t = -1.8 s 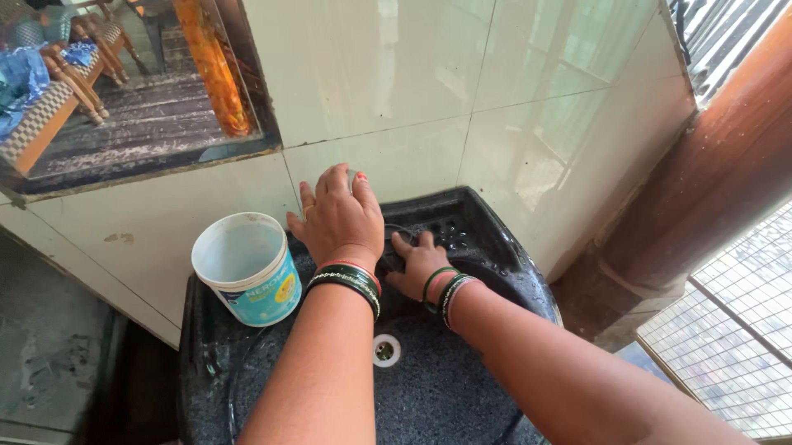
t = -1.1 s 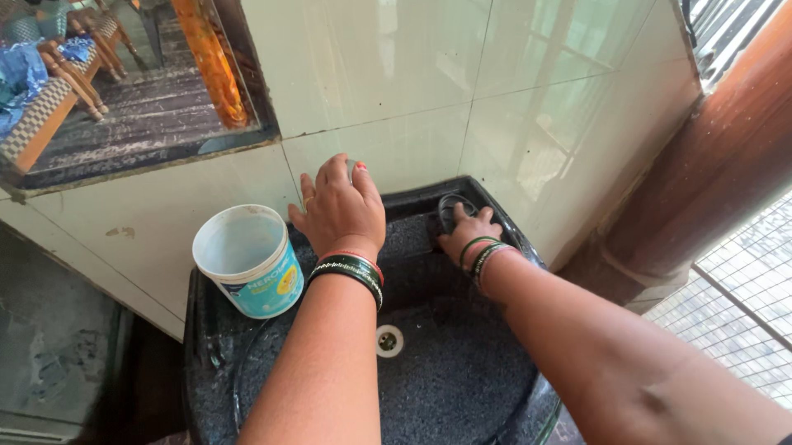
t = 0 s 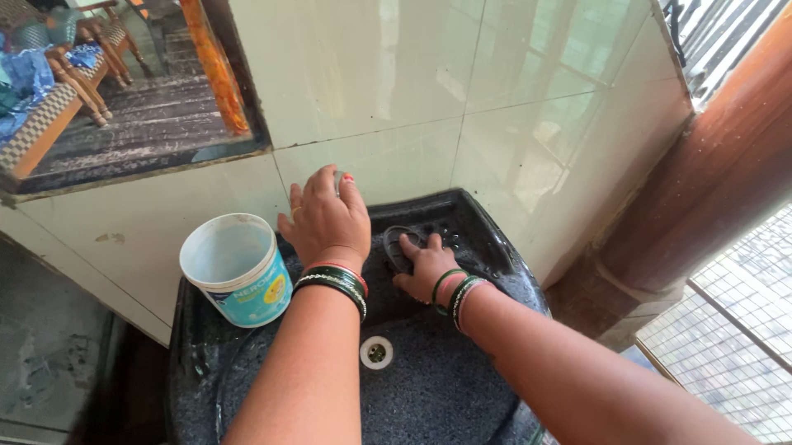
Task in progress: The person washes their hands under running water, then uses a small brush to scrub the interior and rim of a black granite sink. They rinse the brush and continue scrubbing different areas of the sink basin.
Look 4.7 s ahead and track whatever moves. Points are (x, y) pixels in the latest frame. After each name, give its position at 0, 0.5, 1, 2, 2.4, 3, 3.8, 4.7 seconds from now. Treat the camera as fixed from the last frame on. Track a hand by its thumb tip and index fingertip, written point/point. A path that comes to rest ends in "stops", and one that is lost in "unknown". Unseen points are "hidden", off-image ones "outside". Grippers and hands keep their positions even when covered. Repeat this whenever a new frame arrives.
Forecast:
black oval scrub brush: (403, 248) (435, 229) (452, 226) (474, 246) (479, 254) (467, 243) (458, 217) (397, 236)
right hand: (396, 284)/(403, 235) (430, 261)/(434, 216) (449, 257)/(451, 213) (465, 276)/(470, 232) (470, 285)/(475, 238) (481, 274)/(463, 234) (470, 239)/(451, 202) (408, 266)/(384, 228)

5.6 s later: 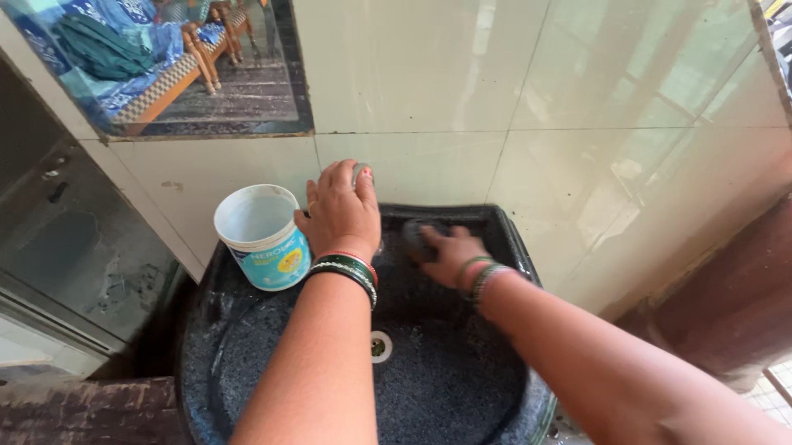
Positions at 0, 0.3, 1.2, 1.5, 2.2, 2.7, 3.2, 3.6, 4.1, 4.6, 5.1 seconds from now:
black oval scrub brush: (426, 241) (423, 246) (411, 246) (466, 236) (425, 241) (429, 239) (454, 240) (447, 241) (467, 239) (457, 241) (431, 215)
right hand: (424, 269)/(427, 226) (414, 277)/(423, 232) (401, 278)/(415, 233) (445, 260)/(471, 223) (412, 272)/(428, 226) (416, 272)/(434, 228) (433, 268)/(455, 226) (432, 273)/(450, 228) (444, 269)/(465, 227) (440, 268)/(455, 226) (435, 250)/(419, 207)

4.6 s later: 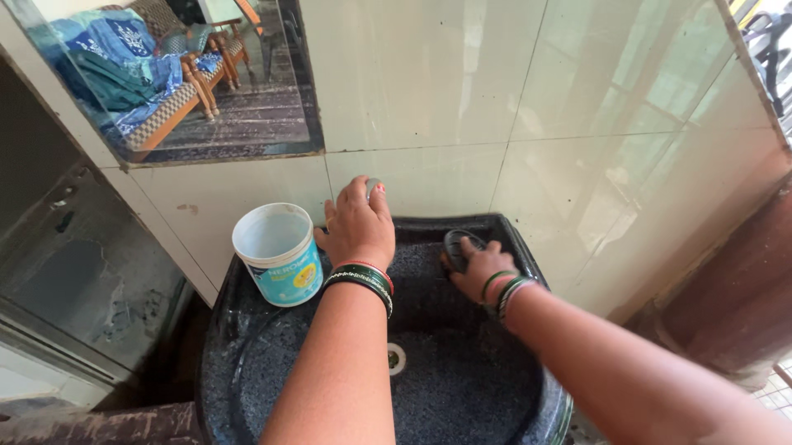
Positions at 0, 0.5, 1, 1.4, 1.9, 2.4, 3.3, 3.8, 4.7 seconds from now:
black oval scrub brush: (465, 250) (438, 225) (444, 229) (466, 230) (439, 229) (430, 229) (471, 225) (466, 228) (421, 229)
right hand: (450, 277)/(462, 235) (444, 260)/(426, 218) (461, 259)/(434, 225) (477, 258)/(450, 225) (457, 258)/(430, 223) (442, 260)/(418, 220) (482, 258)/(458, 220) (479, 257)/(452, 220) (441, 257)/(410, 222)

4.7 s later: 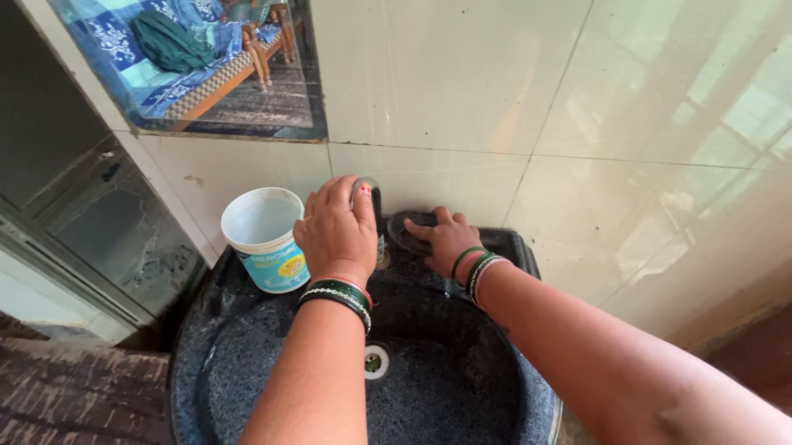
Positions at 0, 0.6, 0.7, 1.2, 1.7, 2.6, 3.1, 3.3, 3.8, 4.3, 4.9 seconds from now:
black oval scrub brush: (416, 231) (425, 231) (449, 233) (425, 231) (417, 232) (445, 245) (439, 255) (409, 254) (408, 256) (416, 258) (429, 258)
right hand: (432, 264)/(405, 222) (442, 260)/(415, 222) (469, 263)/(441, 226) (441, 263)/(415, 222) (431, 264)/(406, 222) (456, 279)/(436, 234) (455, 289)/(430, 246) (419, 287)/(401, 242) (405, 286)/(401, 241) (415, 291)/(414, 246) (424, 290)/(431, 243)

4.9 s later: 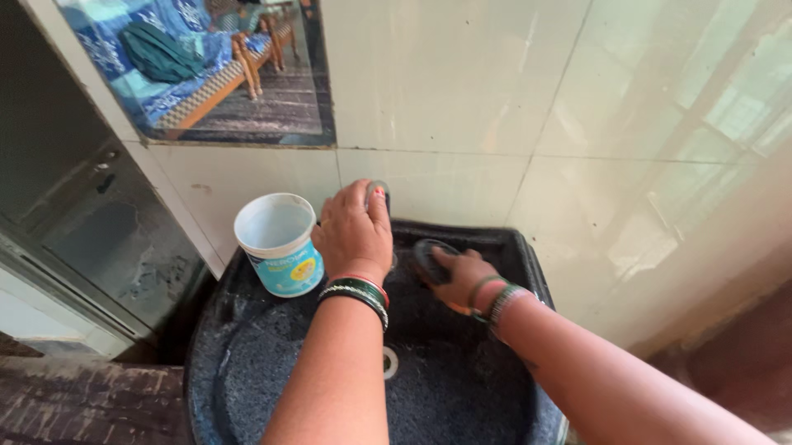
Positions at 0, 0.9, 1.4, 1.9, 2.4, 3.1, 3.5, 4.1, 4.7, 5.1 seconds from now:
black oval scrub brush: (436, 261) (416, 266) (437, 263) (483, 275) (476, 270) (417, 264) (427, 264) (423, 270) (458, 263) (459, 261)
right hand: (432, 292)/(436, 246) (410, 297)/(416, 254) (433, 297)/(438, 252) (470, 307)/(482, 260) (465, 301)/(478, 253) (422, 293)/(410, 255) (425, 290)/(425, 252) (424, 297)/(420, 262) (456, 288)/(452, 251) (443, 279)/(459, 249)

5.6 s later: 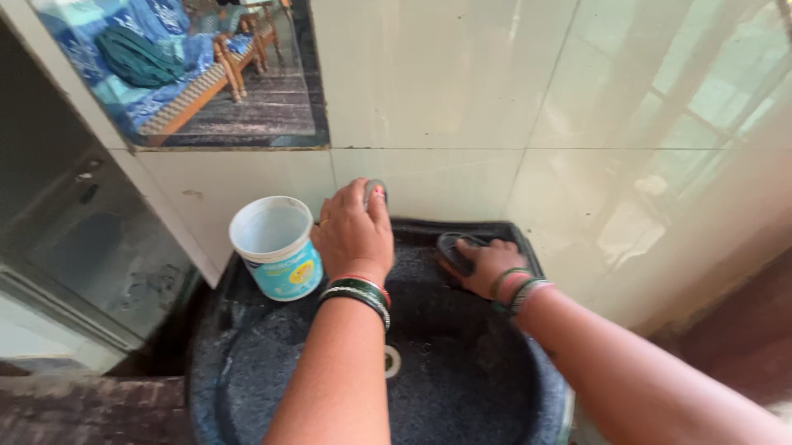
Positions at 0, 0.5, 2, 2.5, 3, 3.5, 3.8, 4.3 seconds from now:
black oval scrub brush: (464, 253) (444, 262) (514, 240) (518, 237) (517, 240) (523, 244) (521, 258) (525, 271)
left hand: (378, 190)/(364, 183) (378, 191)/(366, 184) (470, 282)/(423, 251) (464, 300)/(427, 254) (469, 301)/(429, 260) (473, 304)/(429, 263) (479, 286)/(429, 259) (475, 307)/(440, 262)
right hand: (442, 267)/(460, 242) (444, 291)/(443, 251) (506, 269)/(512, 227) (509, 264)/(518, 223) (512, 269)/(514, 228) (512, 267)/(524, 226) (510, 282)/(525, 240) (521, 307)/(523, 259)

